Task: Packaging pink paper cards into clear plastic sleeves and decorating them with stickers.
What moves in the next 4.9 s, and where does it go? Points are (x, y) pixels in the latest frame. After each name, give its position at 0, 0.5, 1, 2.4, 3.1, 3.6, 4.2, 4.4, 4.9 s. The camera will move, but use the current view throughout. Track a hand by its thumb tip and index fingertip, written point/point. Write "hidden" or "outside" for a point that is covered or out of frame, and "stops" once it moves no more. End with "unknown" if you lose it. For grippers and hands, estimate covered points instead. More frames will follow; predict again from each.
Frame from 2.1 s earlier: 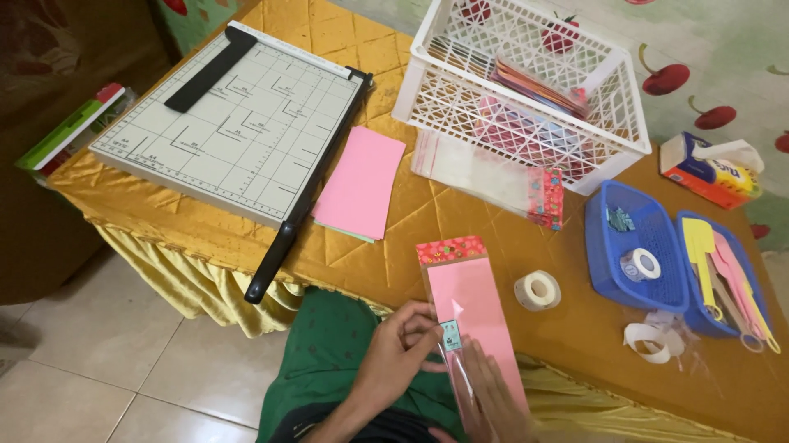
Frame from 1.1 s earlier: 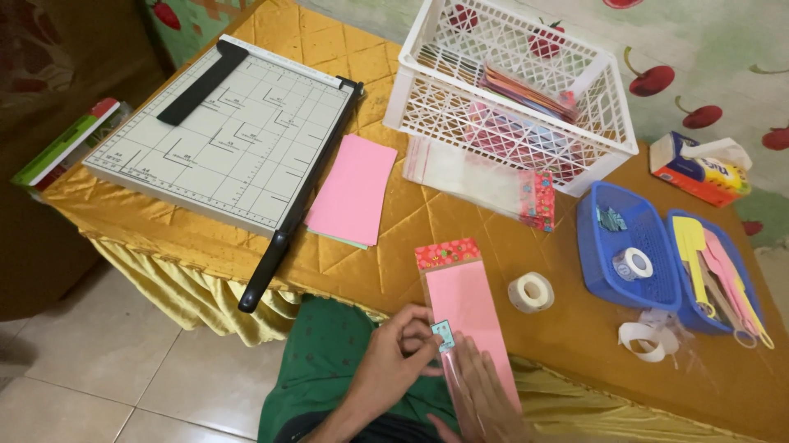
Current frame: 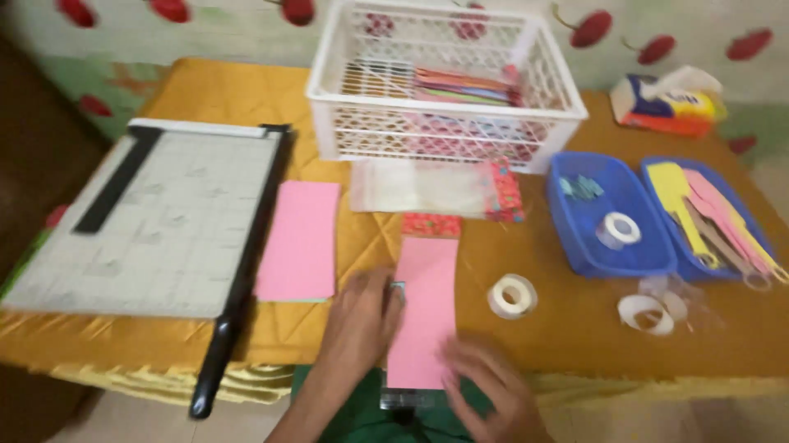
roll of white round stickers: (512, 297) (512, 297) (512, 297) (500, 356) (501, 360) (511, 368) (574, 317) (560, 274) (543, 271)
round white sticker: hidden hidden hidden hidden hidden hidden (605, 327) (635, 339) (607, 355)
left hand: (397, 295)/(394, 276) (391, 290)/(388, 270) (398, 299)/(392, 281) (519, 392)/(511, 375) (518, 393)/(512, 377) (525, 394)/(520, 379) (580, 331)/(585, 318) (558, 290)/(575, 277) (595, 320)/(589, 318)
right hand: (449, 388)/(447, 365) (416, 325)/(418, 296) (487, 333)/(492, 324) (524, 391)/(533, 374) (527, 394)/(538, 385) (536, 393)/(549, 384) (620, 341)/(610, 334) (651, 352)/(640, 345) (610, 373)/(631, 372)

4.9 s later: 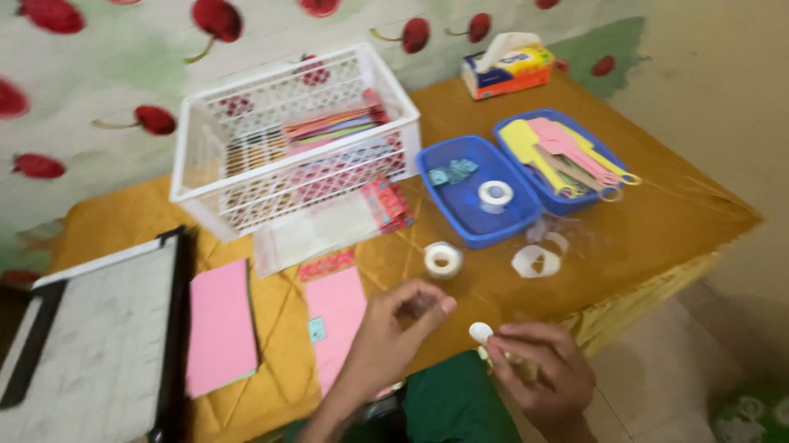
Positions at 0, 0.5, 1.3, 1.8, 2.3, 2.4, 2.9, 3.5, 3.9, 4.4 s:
round white sticker: (481, 332) (373, 368) (304, 291) (306, 291) (307, 296) (306, 295) (305, 294) (305, 296) (304, 296) (309, 286)
left hand: (448, 308)/(448, 307) (342, 378)/(338, 384) (276, 294)/(279, 296) (282, 288)/(279, 295) (285, 292)/(283, 297) (284, 292)/(284, 297) (284, 294)/(283, 298) (286, 294)/(281, 299) (286, 293)/(281, 300) (281, 291)/(273, 290)
right hand: (491, 347)/(501, 340) (394, 377)/(380, 373) (315, 291)/(310, 290) (318, 295)/(312, 289) (317, 300)/(317, 283) (316, 299)/(319, 276) (312, 297)/(318, 279) (311, 299)/(318, 276) (310, 301)/(315, 275) (309, 291)/(311, 275)

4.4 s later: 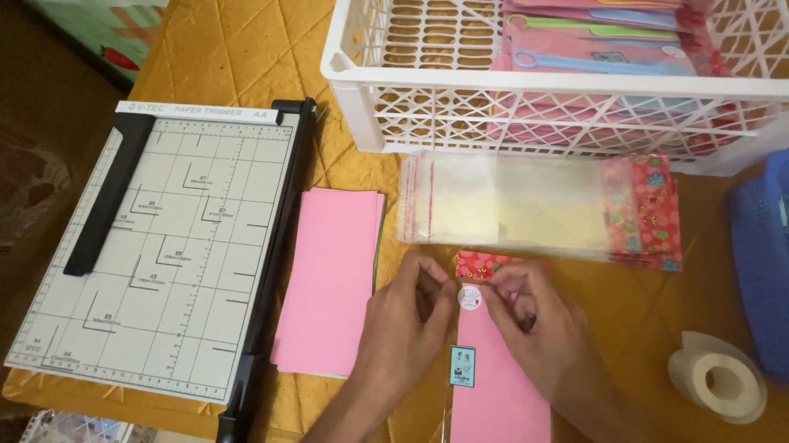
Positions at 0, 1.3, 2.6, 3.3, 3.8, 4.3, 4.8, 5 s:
clear sleeve with red header and pink card: (501, 367) (501, 367) (501, 367) (501, 367) (501, 367) (514, 355) (523, 354) (530, 365)
small teal label: (462, 365) (462, 365) (462, 365) (462, 365) (462, 365) (473, 365) (485, 370) (491, 380)
round white sticker: (470, 297) (470, 297) (470, 297) (470, 297) (470, 297) (474, 285) (479, 291) (488, 297)
tan spatula with ring handle: outside outside outside outside (601, 418) outside (565, 438) (551, 417)
left hand: (451, 293)/(440, 288) (779, 405)/(747, 423) outside outside outside outside outside outside
right hand: (484, 302)/(495, 280) outside outside outside outside outside outside outside

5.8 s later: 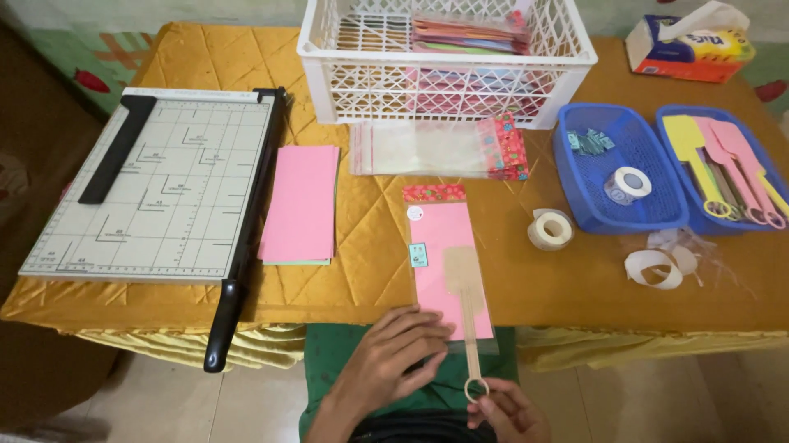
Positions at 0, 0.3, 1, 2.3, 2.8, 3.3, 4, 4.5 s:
clear sleeve with red header and pink card: (449, 266) (453, 270) (452, 273) (449, 281) (437, 284) (446, 283) (443, 278) (448, 284)
small teal label: (418, 255) (424, 259) (425, 261) (421, 265) (413, 270) (422, 269) stops
tan spatula with ring handle: (469, 313) (468, 291) (462, 270) (460, 276) (453, 279) (460, 278) (457, 272) (460, 279)
left hand: (443, 356)/(444, 348) (448, 360)/(451, 351) (444, 371)/(441, 354) (435, 360)/(436, 346) (451, 356)/(448, 346) (464, 356)/(460, 345) (463, 351)/(459, 343) (467, 366)/(458, 334)
right hand: (486, 405)/(484, 385) (487, 381)/(492, 358) (471, 359)/(487, 334) (494, 373)/(489, 358) (484, 376)/(475, 369) (486, 381)/(478, 371) (492, 378)/(491, 363) (492, 379)/(488, 369)

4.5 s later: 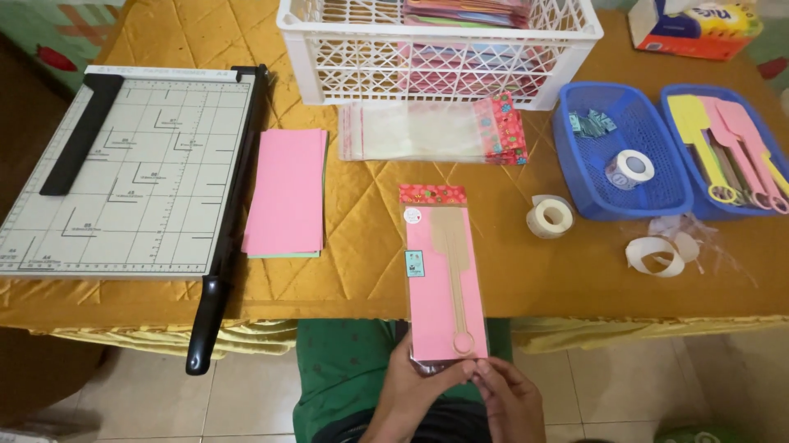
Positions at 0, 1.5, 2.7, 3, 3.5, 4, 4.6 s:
left hand: (466, 369)/(456, 333) (463, 365)/(456, 335) (466, 368)/(456, 335) (467, 368)/(458, 336) (467, 367)/(456, 338) (467, 367)/(455, 333) (456, 351)/(456, 348)
right hand: (489, 373)/(485, 362) (496, 377)/(489, 361) (501, 375)/(493, 368) (503, 374)/(493, 370) (495, 379)/(490, 372) (499, 378)/(493, 367) (494, 383)/(490, 386)

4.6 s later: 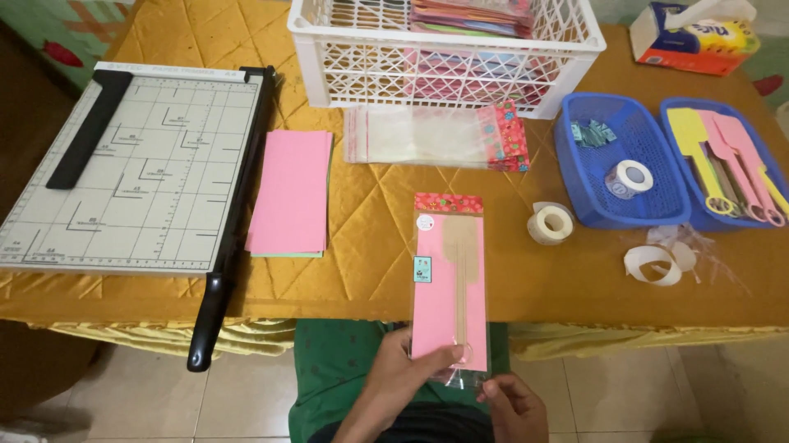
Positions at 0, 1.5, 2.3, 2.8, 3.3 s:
clear sleeve with red header and pink card: (450, 284) (452, 285) (455, 283) (453, 279) (441, 261)
small teal label: (423, 269) (421, 273) (423, 273) (423, 268) (416, 240)
round white sticker: (425, 223) (416, 227) (419, 227) (415, 223) (416, 202)
tan spatula with ring handle: (461, 282) (462, 281) (465, 279) (464, 274) (453, 258)
clear adhesive backing strip: hidden (489, 373) (490, 382) (454, 409) (392, 420)
left hand: (455, 355)/(455, 352) (467, 353)/(469, 349) (476, 352)/(476, 350) (474, 350)/(474, 351) (450, 336)/(443, 336)
right hand: (491, 388)/(487, 391) (499, 391)/(502, 388) (498, 402)/(506, 402) outside (476, 418)/(465, 420)

